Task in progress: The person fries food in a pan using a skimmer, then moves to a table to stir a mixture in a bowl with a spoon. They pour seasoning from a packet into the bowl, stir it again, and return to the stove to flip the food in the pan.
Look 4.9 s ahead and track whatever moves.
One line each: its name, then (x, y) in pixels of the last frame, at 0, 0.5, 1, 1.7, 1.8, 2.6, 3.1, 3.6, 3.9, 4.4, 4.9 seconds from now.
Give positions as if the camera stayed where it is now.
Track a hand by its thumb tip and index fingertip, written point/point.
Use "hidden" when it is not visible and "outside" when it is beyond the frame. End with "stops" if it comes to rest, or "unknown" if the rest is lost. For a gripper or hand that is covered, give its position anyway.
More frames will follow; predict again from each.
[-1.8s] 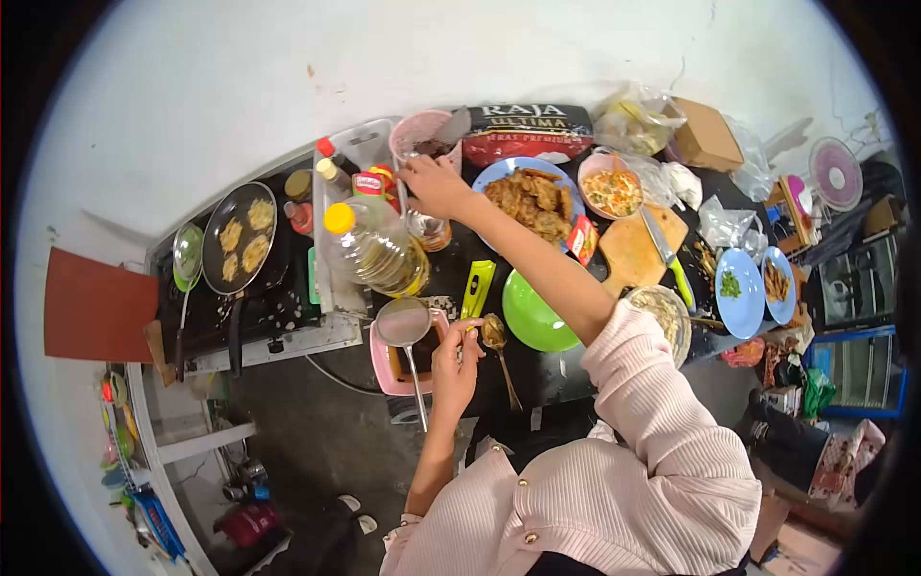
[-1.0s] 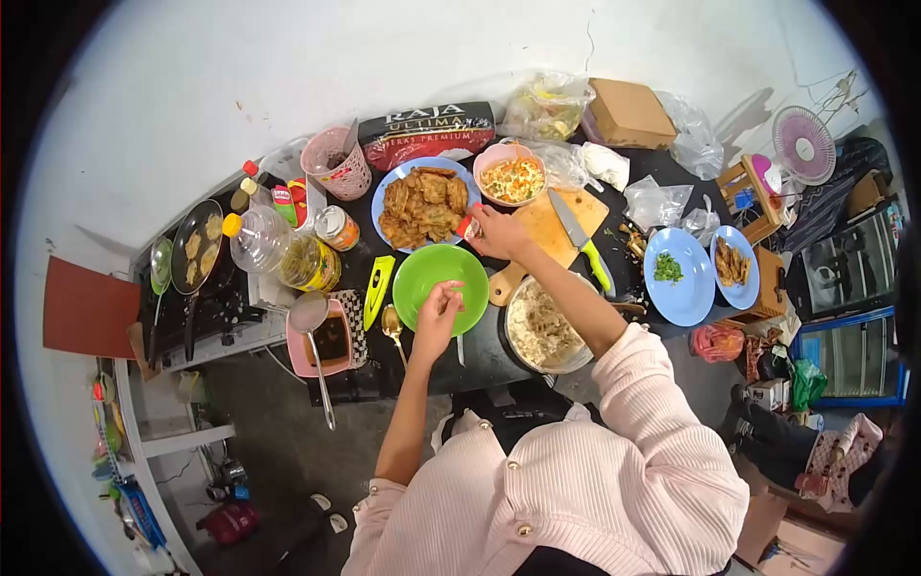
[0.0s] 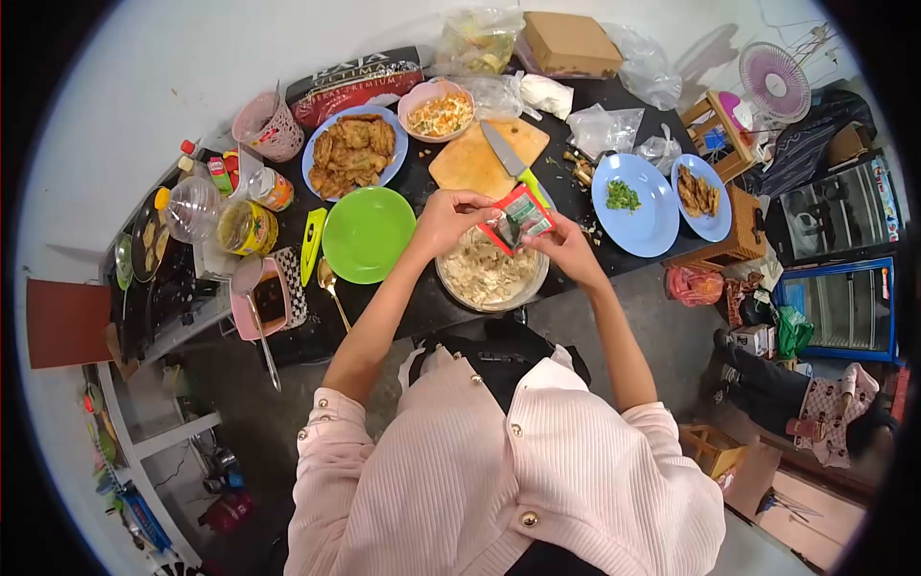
red seasoning packet: (515, 219) (519, 241) (510, 234) (494, 225) (489, 229) (530, 245) (496, 240) (512, 240) (502, 224) (295, 193) (306, 195)
metal stirring spoon: (562, 232) (562, 232) (562, 232) (562, 232) (562, 232) (562, 232) (562, 232) (562, 232) (562, 232) (562, 232) (534, 229)
left hand: (497, 215)/(493, 209) (487, 242)/(487, 231) (487, 243)/(490, 236) (475, 242)/(478, 234) (472, 242)/(476, 230) (510, 254)/(517, 244) (474, 251)/(467, 248) (505, 253)/(500, 246) (479, 231)/(473, 227) (305, 202)/(295, 204) (355, 199)/(342, 194)
right hand: (526, 237)/(524, 216) (536, 233)/(529, 227) (533, 237)/(535, 228) (519, 226)/(518, 209) (514, 228)/(513, 212) (551, 248)/(548, 232) (504, 245)/(500, 238) (533, 249)/(532, 231) (510, 236)/(507, 222) (480, 232)/(472, 223) (559, 235)/(565, 217)

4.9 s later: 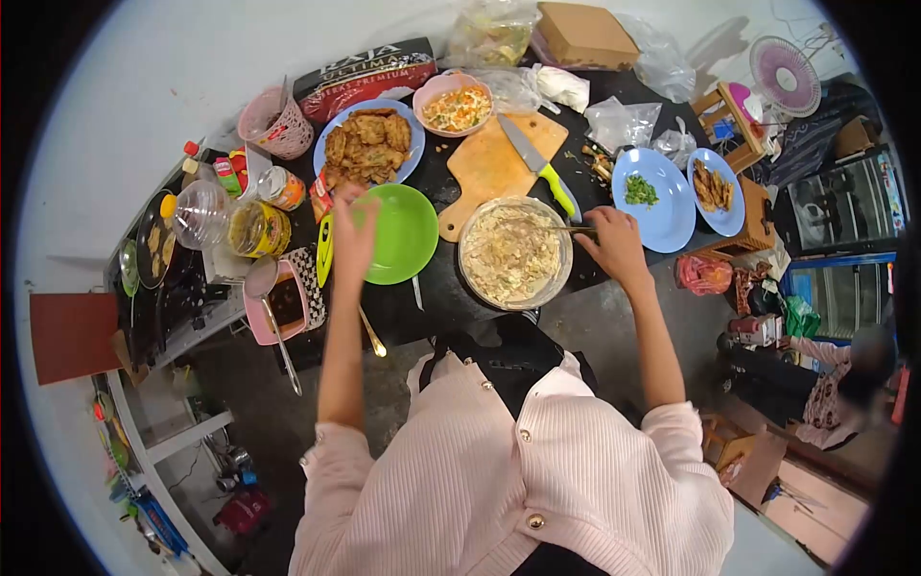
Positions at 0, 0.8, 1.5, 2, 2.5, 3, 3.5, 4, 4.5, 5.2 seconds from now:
metal stirring spoon: (558, 228) (520, 199) (545, 247) (534, 247) (527, 222) (562, 274) (541, 274) (548, 237) (575, 230) (554, 250)
left hand: (377, 200)/(362, 195) (487, 292)/(465, 271) (485, 291)/(463, 270) (487, 295)/(457, 265) (484, 291)/(463, 267) (486, 292)/(463, 264) (485, 296)/(459, 264) (486, 295)/(459, 265) (487, 294)/(460, 263) (460, 283)/(432, 273)
right hand: (585, 234)/(591, 216) (531, 192)/(525, 194) (582, 238)/(552, 240) (567, 252)/(536, 242) (546, 213)/(548, 209) (577, 266)/(570, 276) (559, 270)/(540, 279) (572, 259)/(554, 242) (605, 266)/(580, 234) (573, 251)/(560, 247)

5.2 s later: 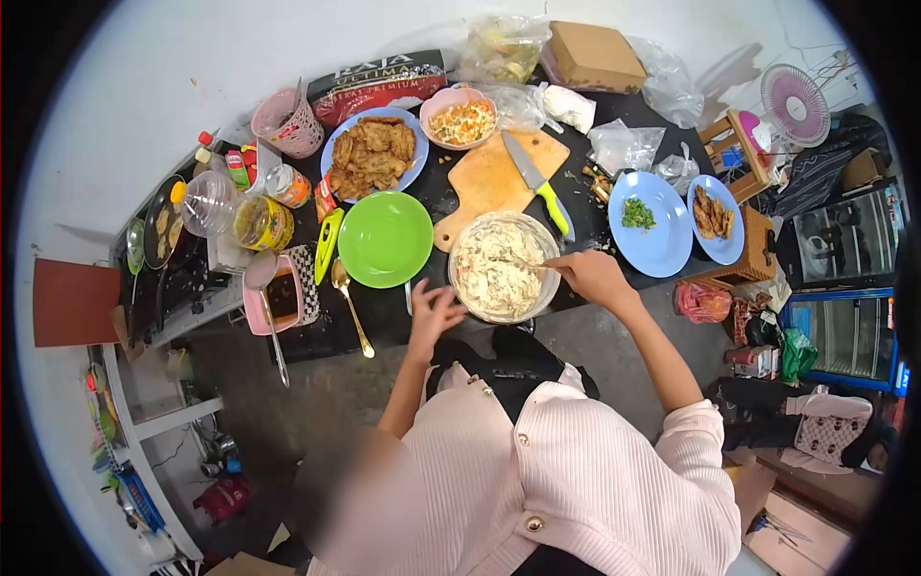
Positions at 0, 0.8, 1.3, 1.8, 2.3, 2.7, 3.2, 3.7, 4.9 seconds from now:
metal stirring spoon: (537, 266) (554, 263) (554, 270) (559, 266) (551, 265) (546, 272) (554, 242) (517, 222) (527, 261)
green plastic bowl: (384, 239) (407, 230) (458, 222) (455, 221) (450, 221) (414, 230) (392, 245) stops
left hand: (449, 292)/(424, 281) (395, 272)/(377, 258) (436, 263)/(418, 245) (435, 260)/(419, 245) (431, 264)/(412, 247) (404, 271)/(391, 261) (388, 282)/(375, 273) (468, 301)/(456, 284) (469, 301)/(444, 277)
right hand: (561, 269)/(548, 264) (593, 286)/(583, 273) (592, 294)/(582, 282) (594, 288)/(587, 278) (585, 283)/(576, 273) (583, 284)/(571, 276) (584, 256)/(580, 252) (533, 220)/(524, 221) (567, 272)/(541, 257)

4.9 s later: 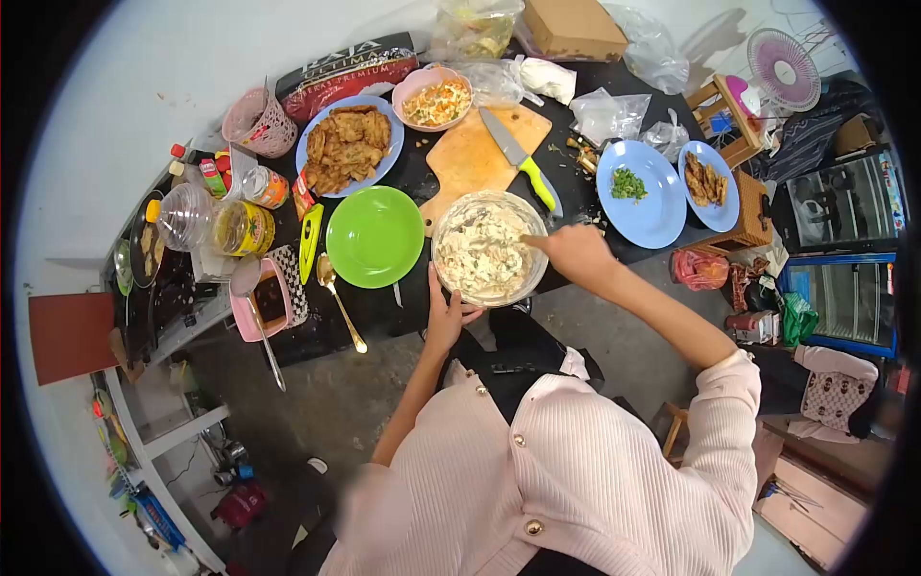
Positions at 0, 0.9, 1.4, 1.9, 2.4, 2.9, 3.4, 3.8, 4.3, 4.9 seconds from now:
metal stirring spoon: (514, 242) (513, 248) (478, 222) (537, 263) (497, 200) (544, 248) (483, 269) (533, 241) (524, 255) (520, 213)
right hand: (557, 250)/(528, 236) (548, 247)/(535, 247) (491, 215)/(481, 219) (594, 265)/(556, 255) (528, 204)/(531, 207) (556, 242)/(564, 222) (512, 265)/(499, 272) (553, 241)/(542, 236) (580, 274)/(546, 249) (541, 220)/(539, 216)

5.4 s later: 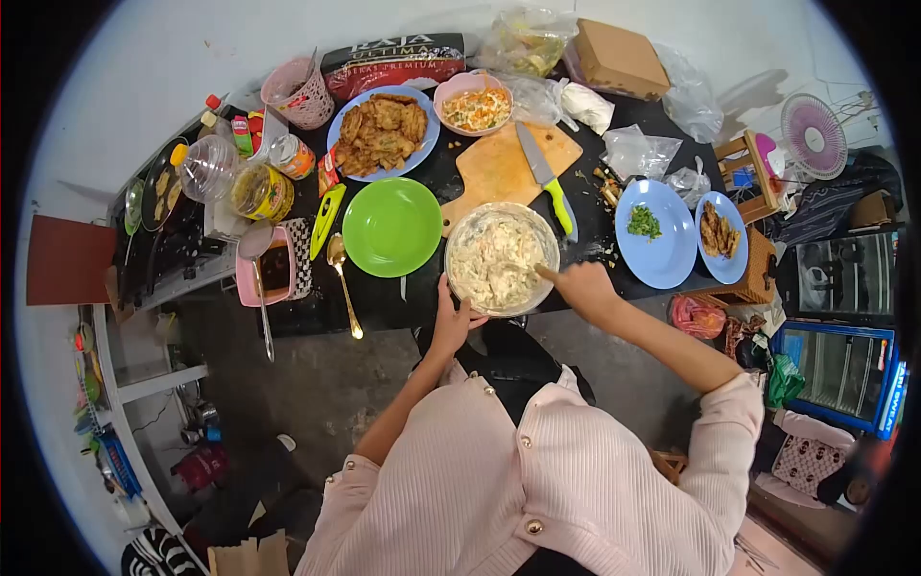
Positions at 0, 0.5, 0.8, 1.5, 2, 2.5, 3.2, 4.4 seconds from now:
metal stirring spoon: (535, 268) (526, 233) (548, 276) (516, 279) (518, 243) (543, 266) (528, 237) (506, 257)
right hand: (566, 286)/(544, 267) (548, 227)/(544, 223) (560, 271)/(550, 278) (548, 284)/(525, 281) (542, 275)/(534, 246) (579, 287)/(562, 267) (543, 252)/(534, 239) (544, 261)/(535, 255)

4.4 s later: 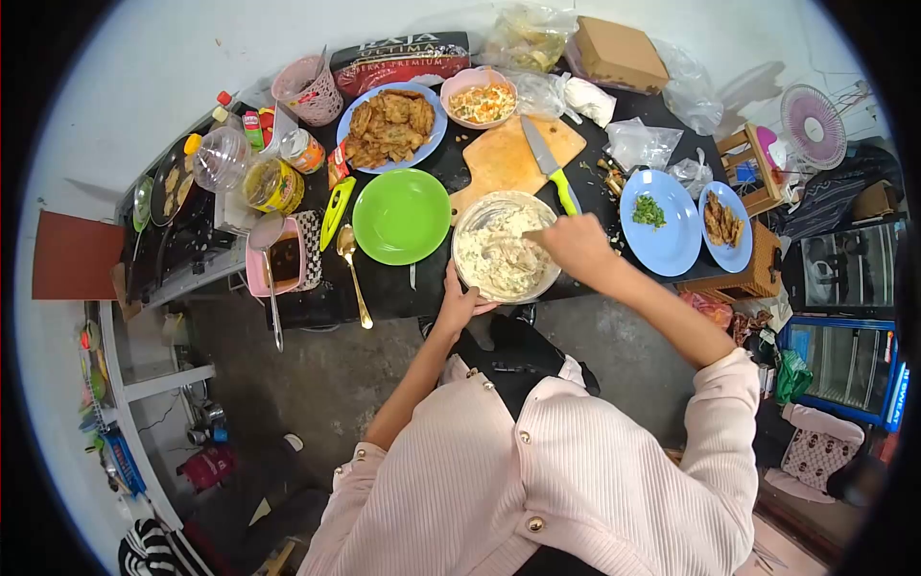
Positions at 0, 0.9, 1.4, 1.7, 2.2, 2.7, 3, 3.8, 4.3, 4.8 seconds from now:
clear mixing bowl of batter: (507, 248) (497, 245) (508, 242) (509, 239) (508, 237) (510, 242) (511, 244) (513, 241) (538, 243) (592, 222)
metal stirring spoon: (514, 240) (508, 285) (533, 263) (543, 245) (534, 277) (533, 230) (551, 251) (551, 251) (585, 236) (596, 236)
left hand: (477, 292)/(459, 257) (476, 288)/(455, 257) (478, 285)/(458, 257) (476, 288)/(455, 259) (478, 287)/(458, 257) (477, 286)/(456, 257) (477, 287)/(458, 257) (482, 286)/(460, 255) (498, 286)/(477, 256) (544, 264)/(523, 236)
right hand: (551, 243)/(542, 239) (524, 278)/(512, 289) (564, 267)/(541, 267) (564, 277)/(553, 247) (573, 295)/(553, 279) (562, 253)/(542, 230) (590, 266)/(572, 251) (591, 251)/(562, 247) (614, 246)/(600, 241) (621, 257)/(614, 238)

